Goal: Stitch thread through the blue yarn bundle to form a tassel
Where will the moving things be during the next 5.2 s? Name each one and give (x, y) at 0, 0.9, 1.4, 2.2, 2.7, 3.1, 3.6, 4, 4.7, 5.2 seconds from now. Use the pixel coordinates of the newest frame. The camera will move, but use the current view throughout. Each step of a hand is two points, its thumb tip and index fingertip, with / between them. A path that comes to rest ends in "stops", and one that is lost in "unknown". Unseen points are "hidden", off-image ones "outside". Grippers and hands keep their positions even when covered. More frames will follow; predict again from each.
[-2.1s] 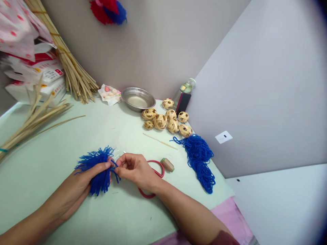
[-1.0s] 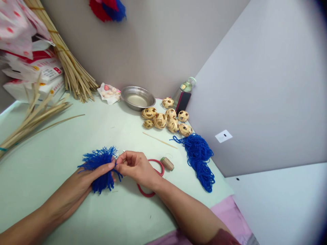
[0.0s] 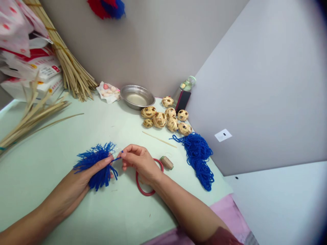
left hand: (115, 157)/(113, 157) (118, 161)/(112, 168) (115, 162)/(112, 164) (115, 159)/(112, 161) (113, 158)/(112, 160) (113, 155)/(112, 151) (113, 158)/(111, 159) (114, 155)/(115, 151) (120, 164)/(116, 168) (117, 160)/(113, 163)
right hand: (117, 154)/(123, 156) (111, 164)/(115, 166) (107, 166)/(116, 165) (105, 169)/(115, 166) (105, 168)/(114, 168) (107, 168)/(117, 165) (106, 168)/(116, 163) (106, 167)/(115, 162) (116, 151)/(119, 163) (111, 159)/(119, 171)

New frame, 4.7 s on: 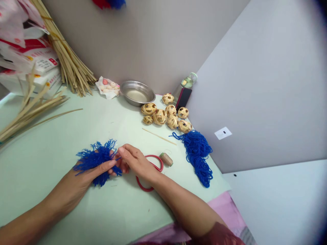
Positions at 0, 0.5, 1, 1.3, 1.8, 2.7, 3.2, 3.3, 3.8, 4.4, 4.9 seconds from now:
left hand: (120, 160)/(115, 164) (116, 156)/(112, 159) (117, 157)/(112, 161) (118, 159)/(114, 161) (117, 156)/(110, 164) (114, 154)/(110, 165) (115, 155)/(108, 169) (115, 154)/(108, 169) (113, 153)/(108, 170) (118, 157)/(114, 163) (113, 153)/(110, 161)
right hand: (115, 147)/(118, 159) (110, 154)/(119, 167) (109, 159)/(116, 156) (106, 166)/(115, 160) (103, 163)/(115, 163) (117, 159)/(106, 159) (118, 159)/(106, 157) (117, 159)/(106, 157) (115, 151)/(117, 147) (111, 154)/(120, 151) (106, 161)/(116, 158)

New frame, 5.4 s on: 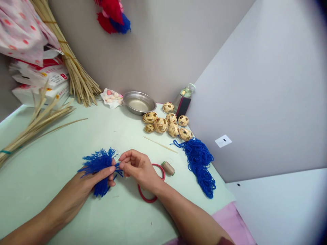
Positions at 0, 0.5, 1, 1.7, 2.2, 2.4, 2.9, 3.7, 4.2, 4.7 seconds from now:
left hand: (119, 164)/(114, 172) (115, 161)/(111, 168) (118, 163)/(112, 165) (120, 166)/(114, 175) (120, 165)/(114, 172) (117, 164)/(115, 172) (117, 162)/(112, 168) (119, 163)/(113, 172) (121, 163)/(115, 170) (122, 169)/(114, 180)
right hand: (112, 168)/(119, 161) (102, 187)/(115, 182) (102, 186)/(112, 185) (114, 165)/(117, 168) (108, 177)/(118, 171) (108, 176)/(119, 171) (107, 178)/(118, 173) (119, 156)/(123, 162) (113, 168)/(119, 166) (110, 178)/(119, 170)

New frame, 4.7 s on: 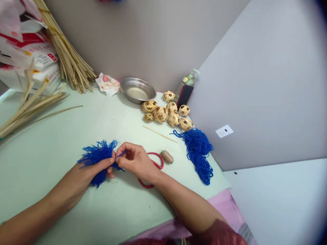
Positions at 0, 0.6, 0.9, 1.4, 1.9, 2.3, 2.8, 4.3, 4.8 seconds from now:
blue yarn tassel: (99, 161) (97, 159) (95, 156) (97, 159) (93, 155) (94, 157) (98, 160) stops
left hand: (119, 157)/(112, 168) (118, 154)/(114, 160) (115, 150)/(112, 152) (119, 153)/(113, 161) (114, 148)/(109, 151) (117, 151)/(111, 153) (119, 153)/(113, 164) stops
right hand: (106, 165)/(117, 158) (109, 163)/(116, 158) (107, 163)/(119, 160) (112, 148)/(117, 152) (109, 154)/(118, 155) (107, 158)/(115, 155) (118, 143)/(118, 151) (111, 152)/(116, 156) (107, 162)/(114, 157)

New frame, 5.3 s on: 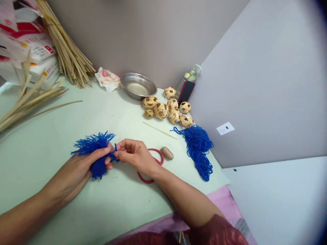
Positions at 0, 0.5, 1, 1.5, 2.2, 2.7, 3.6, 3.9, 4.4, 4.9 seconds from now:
left hand: (116, 147)/(111, 153) (114, 143)/(111, 146) (116, 148)/(112, 151) (115, 143)/(113, 145) (118, 148)/(113, 154) (118, 146)/(113, 154) (115, 146)/(111, 154) (113, 143)/(109, 144) (118, 149)/(113, 155) (106, 139)/(112, 144)
right hand: (105, 158)/(116, 153) (106, 154)/(116, 151) (106, 156)/(115, 152) (106, 155)/(116, 153) (106, 152)/(117, 151) (109, 150)/(119, 150) (105, 157)/(117, 153) (108, 156)/(116, 154) (111, 144)/(116, 147) (106, 153)/(114, 155)

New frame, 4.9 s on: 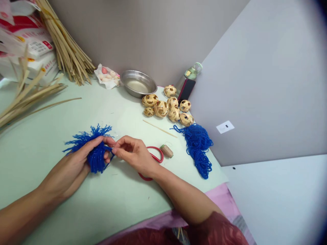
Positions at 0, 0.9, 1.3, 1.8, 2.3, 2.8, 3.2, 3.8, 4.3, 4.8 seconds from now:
blue yarn tassel: (93, 146) (91, 146) (93, 147) (96, 149) (97, 151) (95, 150) (97, 150) (98, 152) (93, 148) (95, 148)
left hand: (106, 136)/(111, 142) (113, 145)/(106, 142) (116, 146)/(110, 145) (118, 147)/(113, 148) (116, 149)/(113, 148) (117, 147)/(111, 147) (119, 148)/(112, 151) unknown
right hand: (105, 151)/(114, 152) (107, 149)/(116, 146) (107, 150)/(115, 152) (110, 145)/(116, 155) (106, 150)/(116, 147) (108, 150)/(116, 149) (109, 144)/(117, 156) (104, 155)/(114, 150) (104, 154)/(116, 150) (107, 149)/(117, 145)

